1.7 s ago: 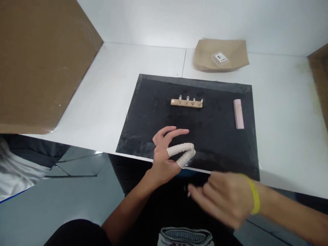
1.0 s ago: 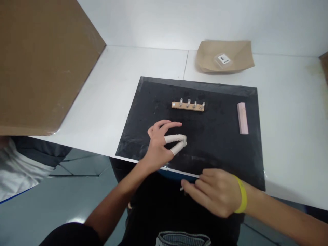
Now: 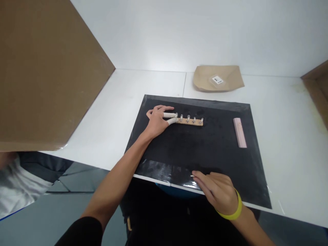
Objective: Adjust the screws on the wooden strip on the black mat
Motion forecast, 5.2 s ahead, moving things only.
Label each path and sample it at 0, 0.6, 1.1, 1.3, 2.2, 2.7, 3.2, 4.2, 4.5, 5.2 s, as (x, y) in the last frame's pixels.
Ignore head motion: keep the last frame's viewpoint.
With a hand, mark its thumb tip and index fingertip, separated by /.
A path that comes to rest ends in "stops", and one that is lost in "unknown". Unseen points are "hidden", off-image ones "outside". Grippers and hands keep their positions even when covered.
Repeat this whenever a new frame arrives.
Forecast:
thin white-tipped stick tool: (193, 176) (194, 170) hidden hidden hidden hidden hidden (209, 189) (211, 191) (215, 191)
left hand: (176, 120)/(176, 116) (176, 123)/(176, 119) (176, 124)/(175, 114) (175, 123)/(174, 116) (181, 130)/(177, 109) (156, 105)/(165, 100) (161, 97)/(174, 101) (167, 102)/(175, 116) (170, 104)/(175, 117) (177, 127)/(175, 122)
right hand: (198, 177)/(194, 173) (198, 173)/(195, 167) (223, 173)/(217, 168) (250, 192)/(236, 184) (247, 218)/(234, 210) outside/(233, 242) (224, 190)/(204, 192) (228, 196)/(195, 196) (230, 199)/(196, 197) (230, 196)/(191, 199)

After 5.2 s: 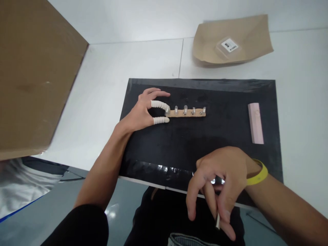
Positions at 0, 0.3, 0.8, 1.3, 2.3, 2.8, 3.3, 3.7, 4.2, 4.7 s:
thin white-tipped stick tool: (218, 221) (218, 217) (213, 215) (214, 213) (216, 211) (191, 192) stops
left hand: (171, 121)/(169, 114) (170, 118)/(169, 113) (171, 122)/(172, 107) (166, 122)/(167, 95) (161, 100)/(167, 93) (166, 105)/(169, 99) (178, 120)/(176, 103) (173, 121)/(175, 104) (170, 121)/(174, 107) (174, 122)/(173, 108)
right hand: (241, 237)/(185, 227) (240, 231)/(185, 221) (228, 232)/(181, 216) (235, 231)/(193, 216) (236, 225)/(189, 214) (197, 202)/(181, 194) (196, 196)/(180, 190) stops

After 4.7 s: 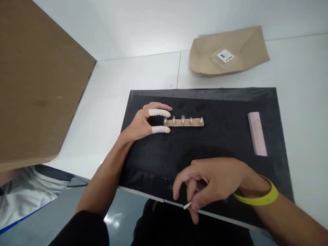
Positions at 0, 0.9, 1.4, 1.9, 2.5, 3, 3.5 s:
small metal peg with clear tip: (174, 120) (174, 120) (175, 121) (175, 122) (170, 144) (172, 152) (173, 152)
thin white-tipped stick tool: (188, 206) (185, 202) (185, 201) (185, 201) (189, 203) (197, 205) (189, 164)
left hand: (171, 132)/(171, 118) (178, 132)/(175, 118) (178, 129)/(173, 123) (176, 125)/(173, 123) (173, 142)/(170, 143) (172, 156)/(171, 151) (172, 151)/(174, 151)
right hand: (193, 213)/(176, 204) (190, 212)/(172, 200) (190, 211)/(171, 199) (190, 213)/(171, 198) (195, 214)/(176, 199) (202, 217)/(185, 199) (185, 169)/(185, 165)

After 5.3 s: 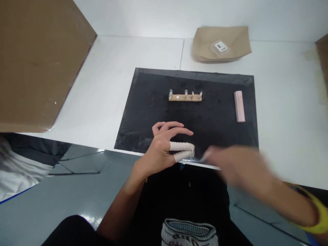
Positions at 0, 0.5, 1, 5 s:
small metal peg with clear tip: (193, 152) (190, 151) (190, 146) (192, 129)
left hand: (193, 151)/(194, 152) (188, 148)/(190, 149) (187, 143)/(190, 145) (191, 128)/(192, 127)

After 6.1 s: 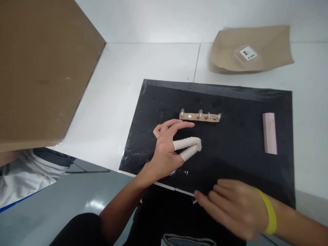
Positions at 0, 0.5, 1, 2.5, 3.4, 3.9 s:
small metal peg with clear tip: (200, 145) (194, 117) (194, 116) stops
thin white-tipped stick tool: (195, 202) (193, 169) stops
left hand: (198, 143)/(199, 142) (189, 116)/(191, 116) (192, 116)/(193, 115) (192, 117)/(191, 117) (193, 117)/(192, 115) (193, 115)/(192, 116)
right hand: (219, 195)/(202, 185) (198, 168)/(196, 165) (200, 168)/(197, 165) stops

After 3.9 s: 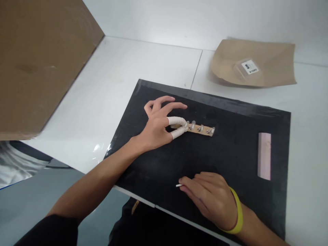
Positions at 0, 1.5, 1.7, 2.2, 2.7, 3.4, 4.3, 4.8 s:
thin white-tipped stick tool: (179, 185) (179, 185) (178, 185) (179, 185) (178, 185) (179, 186) (191, 180) (218, 197)
left hand: (186, 125)/(184, 126) (187, 131)/(189, 120) (188, 131)/(189, 121) (191, 132)/(187, 120) (192, 133)/(186, 117) (176, 136)/(185, 101) (158, 113)/(179, 106) (183, 126)/(183, 102)
right hand: (184, 185)/(182, 185) (184, 185)/(182, 185) (184, 186)/(181, 184) (185, 185)/(182, 186) (184, 185)/(181, 184) (185, 187)/(182, 186) (187, 186)/(187, 177) (215, 205)/(210, 193)

